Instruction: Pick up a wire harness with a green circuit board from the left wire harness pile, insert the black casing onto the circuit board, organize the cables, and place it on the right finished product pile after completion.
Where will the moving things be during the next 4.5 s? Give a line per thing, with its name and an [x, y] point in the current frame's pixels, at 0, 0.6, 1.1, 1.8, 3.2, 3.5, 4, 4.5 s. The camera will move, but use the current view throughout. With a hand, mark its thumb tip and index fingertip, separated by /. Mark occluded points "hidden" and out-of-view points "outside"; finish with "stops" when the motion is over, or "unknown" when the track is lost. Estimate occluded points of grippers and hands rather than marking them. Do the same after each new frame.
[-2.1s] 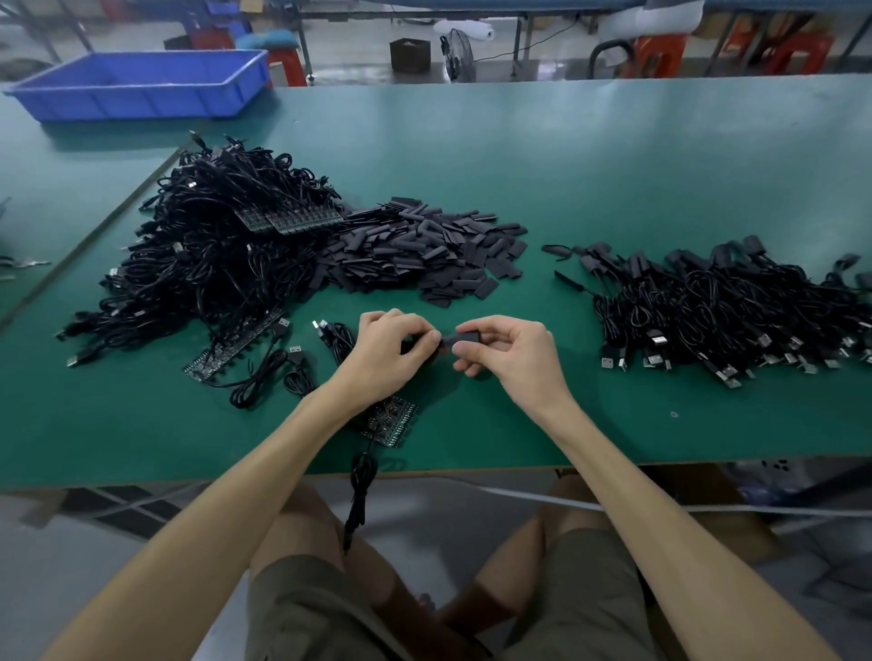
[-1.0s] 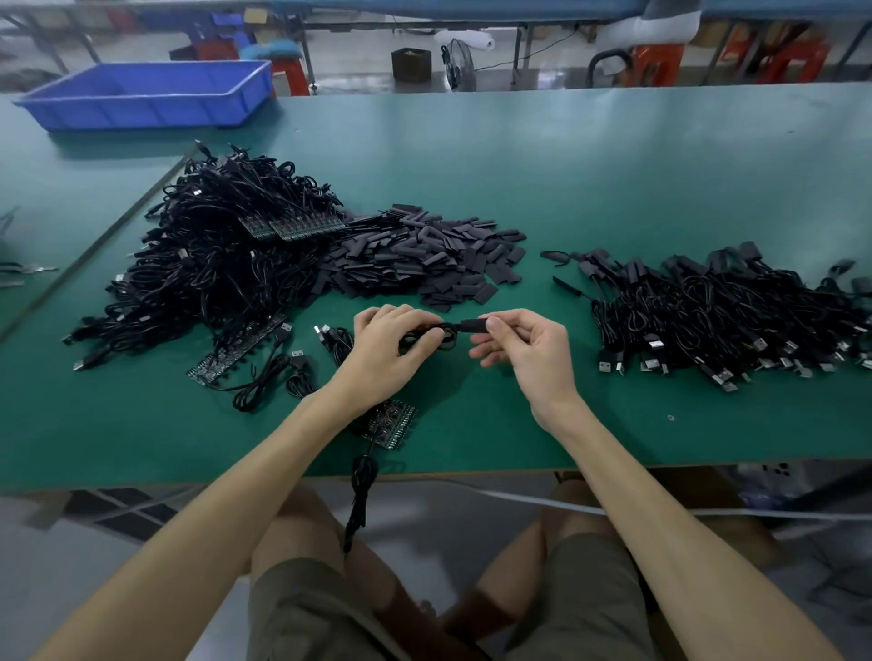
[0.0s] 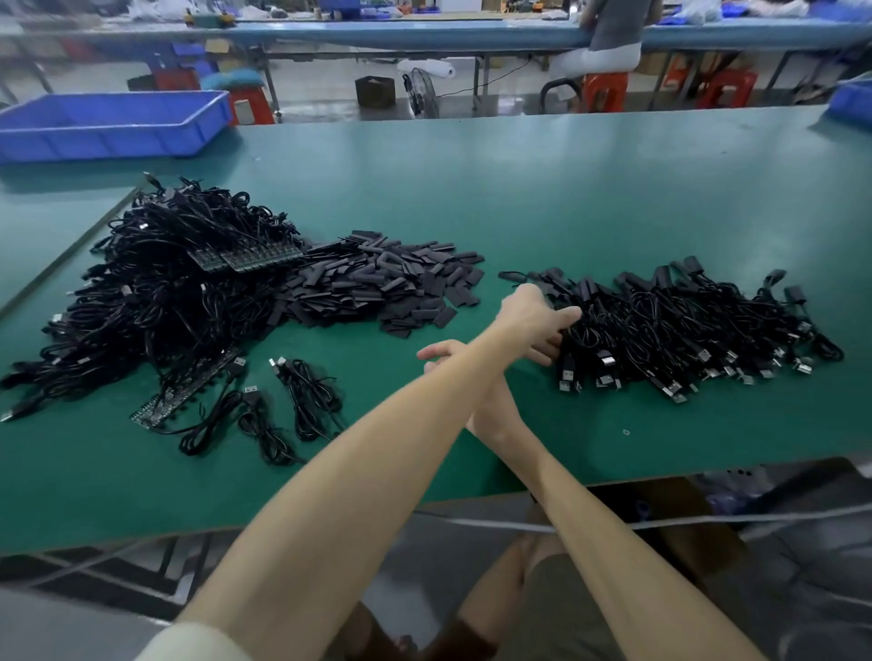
green circuit board panel with cables: [346, 457] [346, 457] [340, 461] [313, 527] [425, 363] [426, 366] [424, 361] [434, 432]
black USB cable with circuit board: hidden hidden hidden hidden hidden hidden [366, 389] [418, 467]
left hand: [573, 316]/[550, 331] [501, 289]/[511, 289] [364, 460]/[368, 434] [339, 501]/[347, 495] [408, 354]/[404, 349] [411, 357]/[409, 356] [421, 329]/[418, 330] [504, 398]/[508, 400]
right hand: [456, 357]/[443, 354] [438, 364]/[424, 367] [430, 364]/[419, 362] [433, 367]/[421, 365] [418, 363]/[441, 375] [420, 367]/[445, 378] [431, 344]/[427, 346] [438, 390]/[429, 380]

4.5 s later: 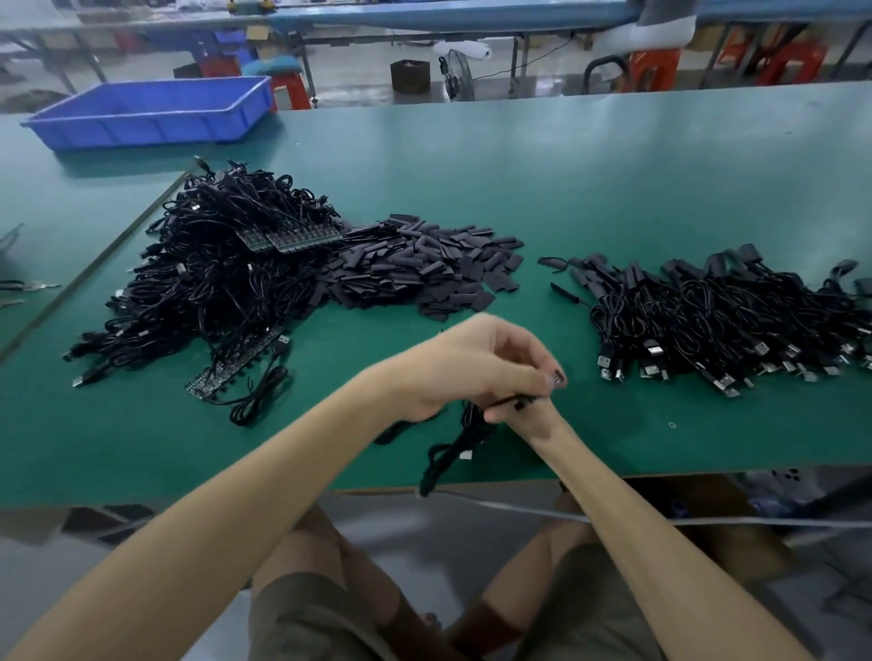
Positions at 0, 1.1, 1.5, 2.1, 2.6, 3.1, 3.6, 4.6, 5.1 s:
green circuit board panel with cables: [470, 416] [306, 332] stops
black USB cable with circuit board: [456, 447] [345, 416] [354, 420] [354, 431] [350, 433] [339, 438] [336, 439] [407, 360] [406, 356]
flat black casing: hidden [496, 331] [485, 337] [466, 350] [468, 346] [461, 353] stops
left hand: [546, 383]/[550, 385] [418, 343]/[423, 344] [436, 348]/[443, 345] [441, 364]/[441, 349] [434, 360]/[439, 344] [431, 365]/[436, 346] [430, 371]/[440, 352] [427, 370]/[434, 345] [430, 364]/[433, 347]
right hand: [475, 374]/[467, 364] [497, 341]/[499, 319] [499, 330]/[488, 331] [465, 353]/[454, 342] [467, 354]/[463, 336] [467, 355]/[454, 345] [464, 360]/[452, 352] [454, 366]/[444, 349] [448, 363]/[440, 349]

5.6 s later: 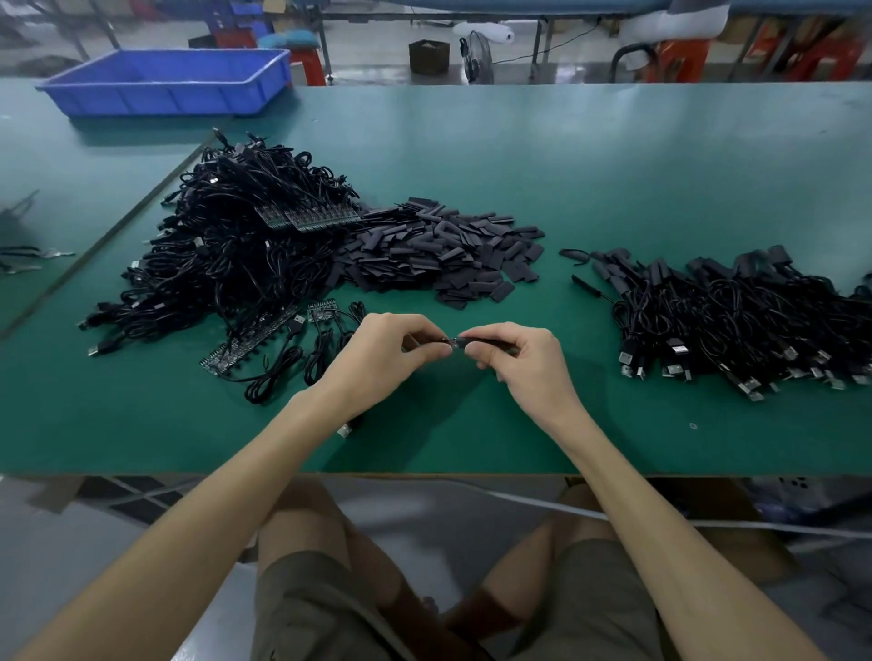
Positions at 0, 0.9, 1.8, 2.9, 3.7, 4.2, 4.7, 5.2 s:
black USB cable with circuit board: [357, 416] [370, 405] [367, 405] [368, 405] [365, 404] [366, 404] [412, 353] [411, 351]
left hand: [449, 348]/[447, 345] [454, 344]/[456, 363] [450, 345]/[452, 361] [456, 344]/[458, 360] [457, 343]/[455, 362] [445, 356]/[445, 356] [443, 357]/[446, 356] [447, 353]/[449, 346]

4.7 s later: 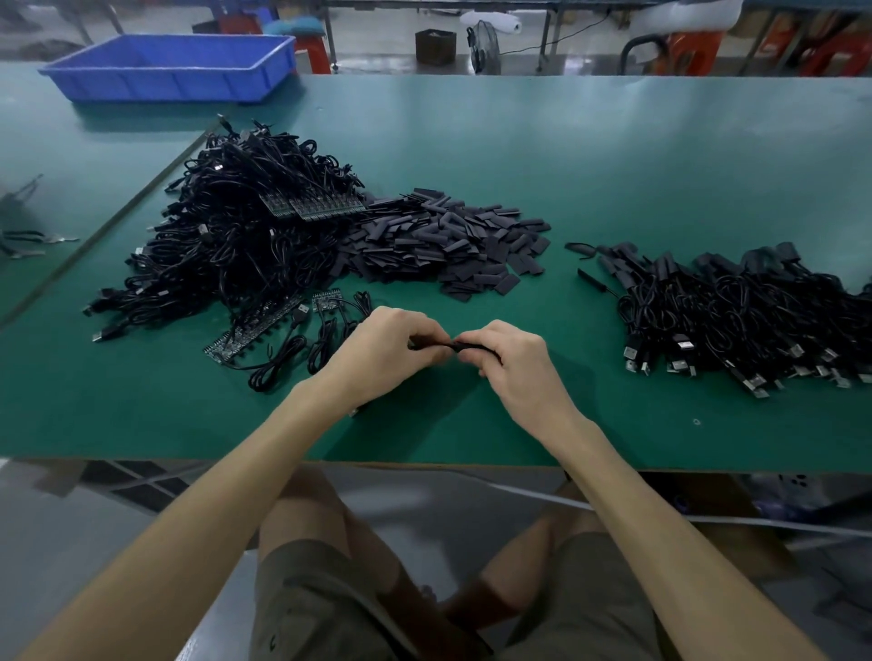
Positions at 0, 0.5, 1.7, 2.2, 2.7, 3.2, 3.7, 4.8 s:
black USB cable with circuit board: [416, 345] [415, 343] [416, 339] [417, 335] [404, 328] [414, 345] [447, 386] [596, 337]
flat black casing: [473, 346] [478, 344] [469, 344] [468, 340] [464, 327] [466, 335] [488, 316] [596, 274]
left hand: [447, 349]/[450, 348] [451, 346]/[453, 338] [446, 341]/[454, 339] [444, 342]/[453, 339] [442, 331]/[445, 326] [455, 344]/[454, 340] [460, 343]/[452, 347] [568, 302]/[566, 301]
right hand: [466, 353]/[456, 340] [462, 352]/[458, 343] [462, 338]/[451, 351] [464, 332]/[456, 349] [486, 323]/[473, 323] [479, 328]/[474, 340] [517, 301]/[498, 329] [494, 348]/[479, 353]

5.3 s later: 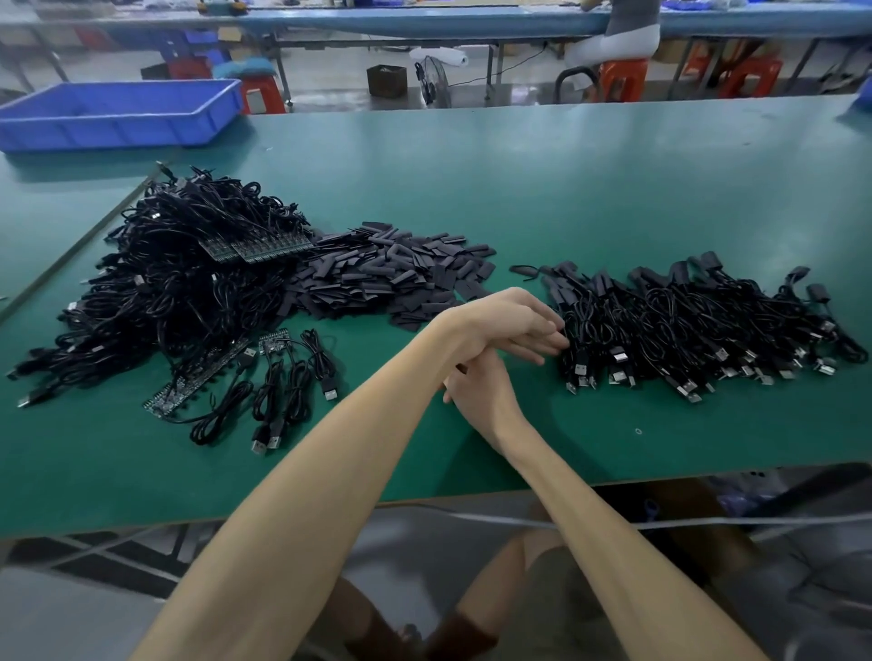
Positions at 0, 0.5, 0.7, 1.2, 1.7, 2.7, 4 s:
green circuit board panel with cables: [274, 343] [274, 343] [274, 343] [291, 382] [408, 368] [418, 347] [410, 340]
left hand: [544, 330]/[556, 330] [526, 315]/[547, 309] [435, 309]/[469, 297] [334, 350]/[309, 348] [422, 360]/[427, 352] [406, 351]/[404, 344] [411, 345]/[402, 345]
right hand: [453, 367]/[440, 368] [455, 371]/[446, 380] [436, 353]/[424, 374] [428, 353]/[415, 368] [445, 325]/[423, 347] [422, 360]/[425, 360] [430, 351]/[436, 366]

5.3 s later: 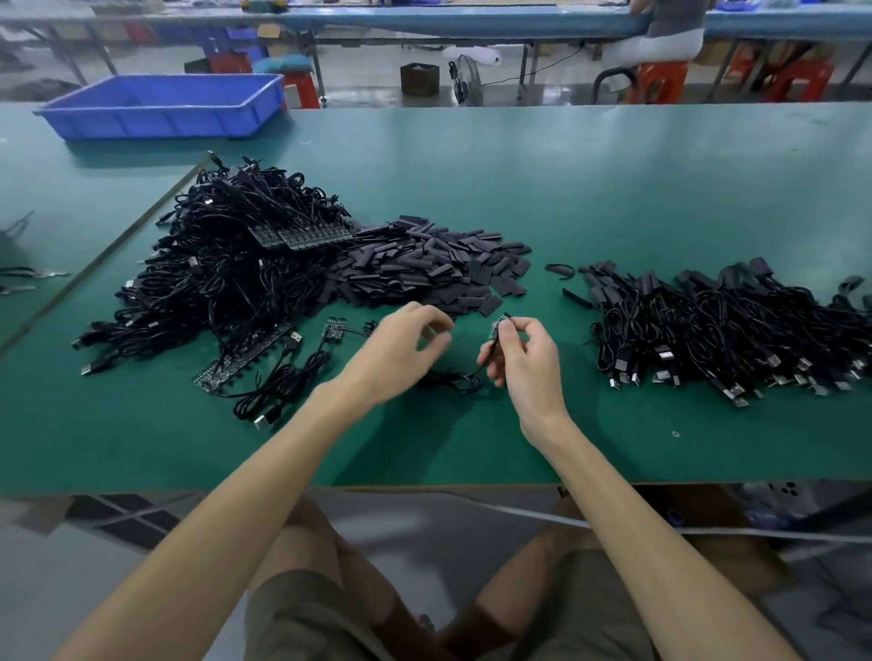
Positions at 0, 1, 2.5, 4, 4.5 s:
black USB cable with circuit board: [456, 379] [449, 391] [448, 401] [446, 403] [442, 405]
flat black casing: hidden [471, 322] [457, 335] [452, 325] [447, 330]
left hand: [443, 334]/[448, 324] [475, 310]/[473, 308] [460, 338]/[471, 329] [454, 328]/[461, 326] [451, 338]/[459, 333]
right hand: [506, 323]/[496, 331] [489, 324]/[479, 331] [467, 341]/[472, 337] [464, 340]/[464, 339] [457, 349]/[464, 346]

